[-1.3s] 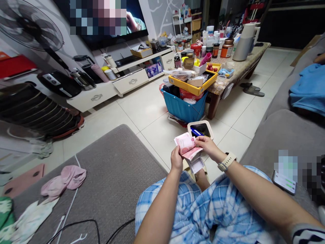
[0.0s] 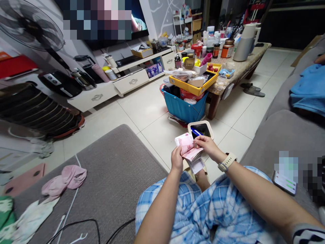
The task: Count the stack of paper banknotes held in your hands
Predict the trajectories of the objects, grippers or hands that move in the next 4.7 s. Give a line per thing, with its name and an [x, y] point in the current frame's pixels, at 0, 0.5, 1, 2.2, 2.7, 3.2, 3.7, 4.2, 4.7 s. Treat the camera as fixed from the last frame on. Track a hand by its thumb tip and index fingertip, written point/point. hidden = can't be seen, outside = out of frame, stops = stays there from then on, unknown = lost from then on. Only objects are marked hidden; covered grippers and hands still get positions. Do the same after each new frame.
right hand: [194, 141]/[195, 143] [195, 143]/[197, 140] [194, 142]/[196, 144] [194, 141]/[195, 143] [194, 143]/[193, 141] [194, 144]/[195, 144] [194, 143]/[196, 142] [194, 141]/[196, 143] [194, 138]/[188, 139]

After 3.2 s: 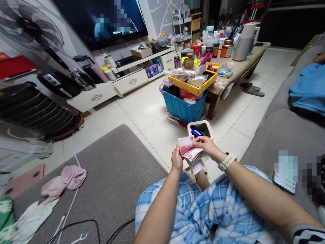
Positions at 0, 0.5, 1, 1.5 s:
right hand: [193, 144]/[195, 144] [193, 143]/[196, 142] [194, 141]/[195, 142] [194, 138]/[187, 139]

